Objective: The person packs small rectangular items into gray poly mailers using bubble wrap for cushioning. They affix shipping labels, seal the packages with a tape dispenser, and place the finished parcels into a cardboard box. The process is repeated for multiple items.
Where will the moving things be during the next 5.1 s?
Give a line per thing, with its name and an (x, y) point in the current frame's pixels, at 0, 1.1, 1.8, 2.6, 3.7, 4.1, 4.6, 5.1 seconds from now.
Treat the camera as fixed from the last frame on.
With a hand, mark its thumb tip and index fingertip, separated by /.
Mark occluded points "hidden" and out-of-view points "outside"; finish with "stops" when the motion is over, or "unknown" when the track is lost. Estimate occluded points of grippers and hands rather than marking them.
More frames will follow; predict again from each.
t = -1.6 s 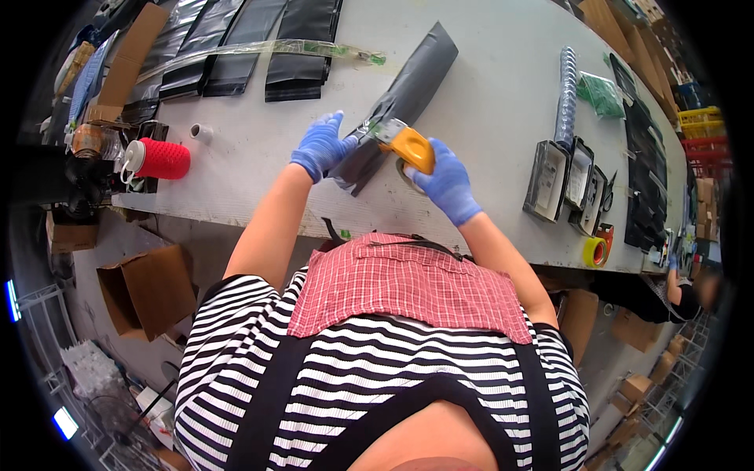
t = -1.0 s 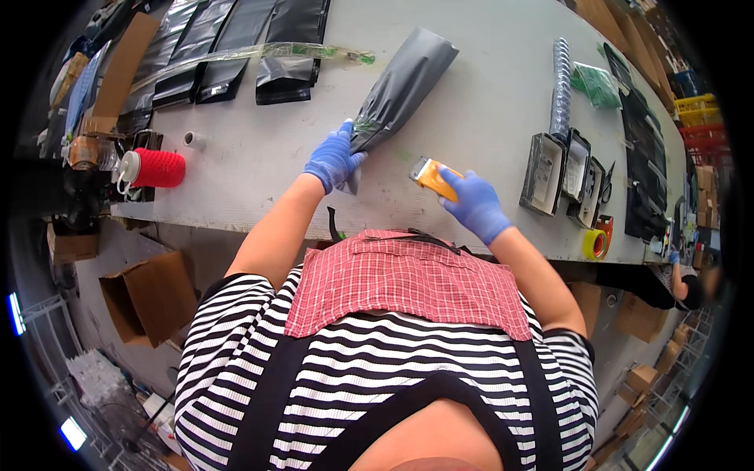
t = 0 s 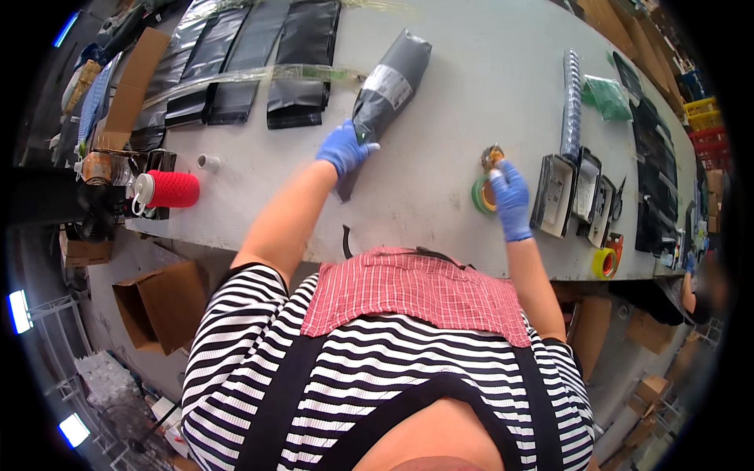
long gray poly mailer: (247, 61) (247, 61) (263, 32) (217, 16) (452, 59) (440, 110) (448, 113) (462, 129)
rolled gray-blue bubble-textured mat: (571, 104) (571, 104) (571, 104) (571, 104) (582, 104) (498, 165) (436, 210) (432, 236)
left hand: (382, 144)/(359, 127) (285, 84)/(285, 76) (249, 105)/(249, 98) outside (362, 135)/(358, 134) (387, 177)/(395, 163) (416, 173)/(414, 171) (420, 174)/(420, 167)
right hand: (492, 177)/(495, 168) (454, 206)/(454, 200) (488, 219)/(487, 214) (489, 213)/(488, 208) (576, 109)/(574, 111) (514, 235)/(510, 194) (445, 287)/(463, 255) (439, 306)/(457, 280)

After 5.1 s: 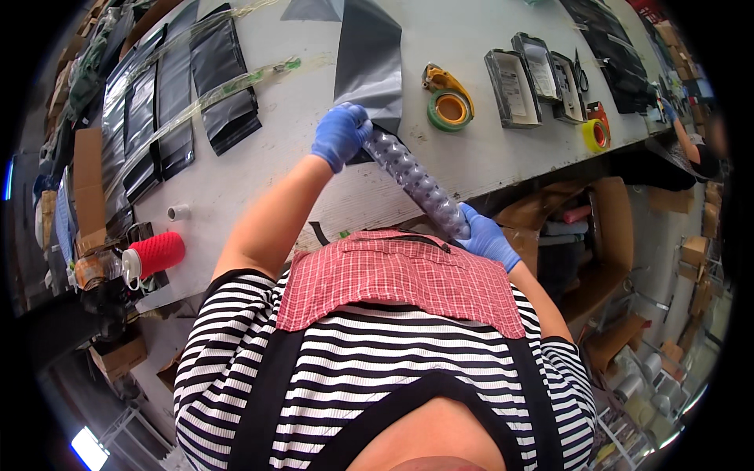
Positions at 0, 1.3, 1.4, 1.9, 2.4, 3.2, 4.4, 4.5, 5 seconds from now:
long gray poly mailer: (369, 57) (341, 33) (339, 34) (370, 94) (361, 73) (343, 75) (376, 84) stops
rolled gray-blue bubble-textured mat: (410, 179) (364, 151) (364, 151) hidden hidden hidden hidden hidden hidden
left hand: (366, 126)/(363, 120) (336, 110)/(341, 113) (337, 109)/(342, 111) (375, 215)/(378, 214) (347, 174)/(351, 177) (329, 182)/(336, 183) (371, 173)/(372, 175) (369, 171)/(372, 174) (370, 159)/(374, 167)
right hand: (450, 241)/(456, 208) (368, 102)/(372, 108) (370, 105)/(372, 108) (414, 208)/(406, 209) (414, 169)/(412, 171) (535, 81)/(535, 81) (396, 151)/(390, 149) (397, 153)/(391, 150) (381, 184)/(378, 179)

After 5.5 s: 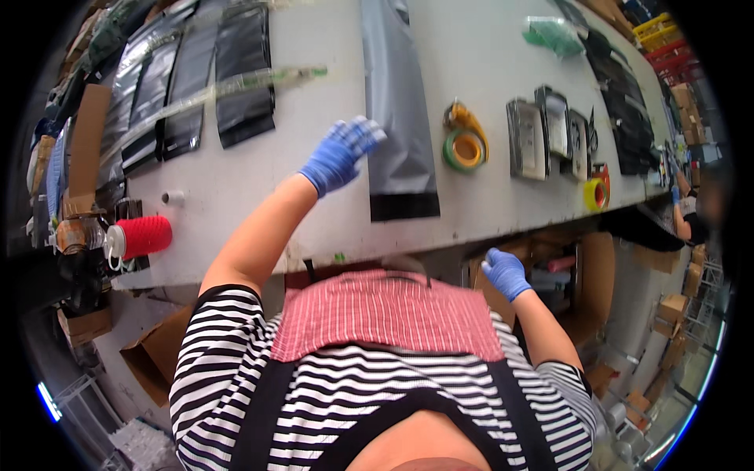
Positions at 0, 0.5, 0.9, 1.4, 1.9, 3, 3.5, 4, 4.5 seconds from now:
long gray poly mailer: (397, 100) (398, 94) (395, 121) (397, 115) (400, 114) (404, 111) (442, 107) stops
white shipping label: (529, 142) (529, 142) (529, 142) (529, 142) (529, 142) (524, 137) (513, 158) (509, 156) (515, 152)
left hand: (359, 157)/(381, 133) (375, 132)/(400, 118) (366, 177)/(366, 183) (409, 159)/(408, 124) (408, 155)/(388, 109) (399, 165)/(384, 116) (513, 181)/(502, 169) (505, 193)/(503, 170) (513, 182)/(504, 156)
right hand: (488, 269)/(490, 259) (434, 173)/(424, 167) (421, 134)/(423, 142) (420, 137)/(426, 131) (397, 153)/(414, 141) (516, 147)/(517, 150) (504, 198)/(506, 187) (515, 194)/(501, 199) (529, 190)/(518, 193)

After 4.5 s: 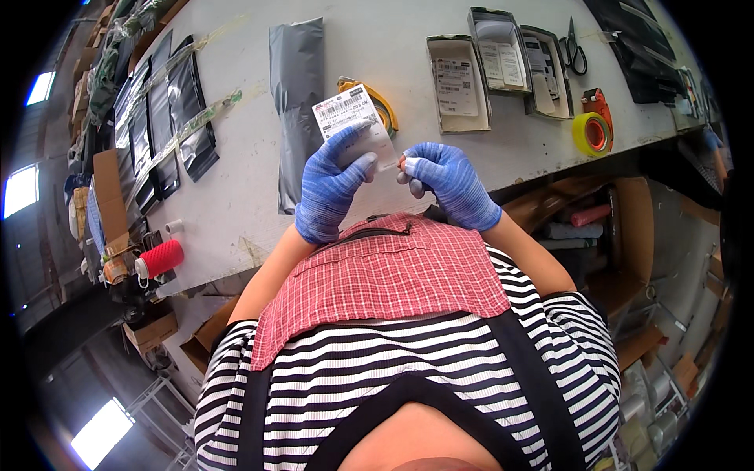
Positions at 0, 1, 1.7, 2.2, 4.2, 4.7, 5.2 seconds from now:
white shipping label: (356, 128) hidden (468, 170) (489, 187) (307, 71) (299, 73) (290, 78)
left hand: (374, 160)/(367, 129) (400, 178)/(401, 170) (449, 192)/(447, 187) (456, 190)/(455, 191) (280, 93)/(286, 86) (275, 95)/(284, 80) (324, 106)/(320, 82)
right hand: (409, 160)/(402, 166) (409, 180)/(409, 173) (456, 203)/(454, 193) (466, 204)/(461, 197) (508, 247)/(508, 252) (497, 241)/(497, 247) (463, 228)/(469, 240)

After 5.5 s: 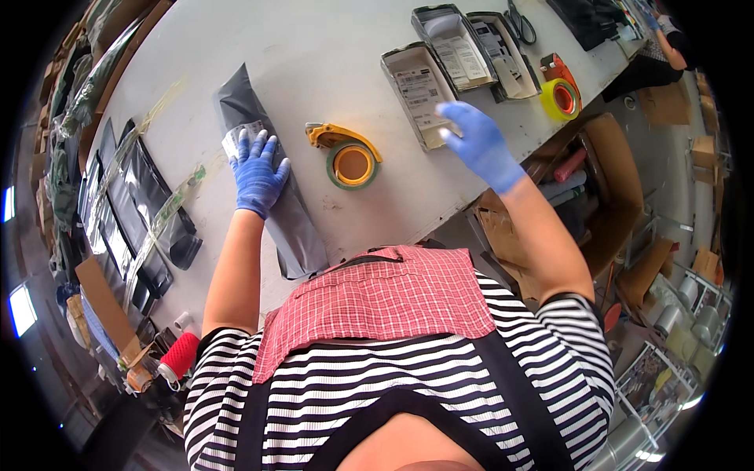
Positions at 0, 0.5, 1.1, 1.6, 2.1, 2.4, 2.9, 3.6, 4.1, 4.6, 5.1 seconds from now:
yellow tape dispenser with green tape: (346, 155) (346, 155) (346, 155) (346, 155) (346, 155) (346, 155) (347, 164) (359, 204) (374, 196) (379, 195) (364, 198)
long gray poly mailer: (269, 179) (267, 175) (267, 177) (267, 177) (267, 176) (268, 183) (266, 178) (265, 195) (272, 177) (275, 170) (268, 172)
white shipping label: (421, 97) (419, 91) (422, 79) (421, 83) (420, 85) (422, 93) stops
left hand: (285, 162)/(271, 137) (281, 161)/(272, 142) (279, 162)/(271, 143) (278, 162)/(271, 144) (280, 162)/(272, 143) (283, 162)/(271, 140) (301, 233)/(270, 214) (248, 228)/(263, 233) (312, 226)/(272, 206) (328, 234)/(285, 208) (300, 235)/(255, 213)
right hand: (443, 132)/(440, 115) (426, 117)/(427, 116) (442, 96)/(445, 94) (442, 96)/(445, 95) (435, 109)/(437, 103) (392, 141)/(391, 119) (357, 166)/(353, 147) (382, 218)/(370, 176) (397, 206)/(387, 170) (402, 208)/(391, 168) (383, 213)/(373, 173)

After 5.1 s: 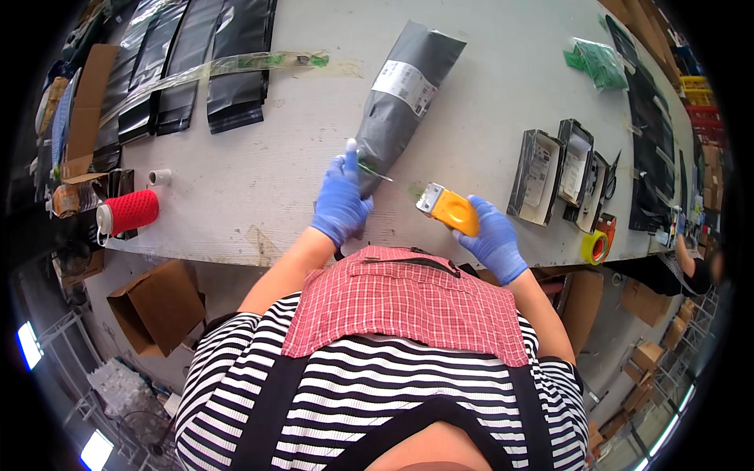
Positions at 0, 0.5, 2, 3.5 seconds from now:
yellow tape dispenser with green tape: (449, 208) (397, 172) (463, 160) hidden
long gray poly mailer: (391, 120) (356, 102) (324, 50) hidden
white shipping label: (404, 86) hidden outside hidden
left hand: (367, 192)/(346, 140) (348, 177)/(316, 133) (325, 72)/(329, 56) (539, 256)/(545, 257)
right hand: (455, 231)/(471, 197) (414, 198)/(421, 156) (496, 197)/(499, 185) (465, 355)/(464, 353)

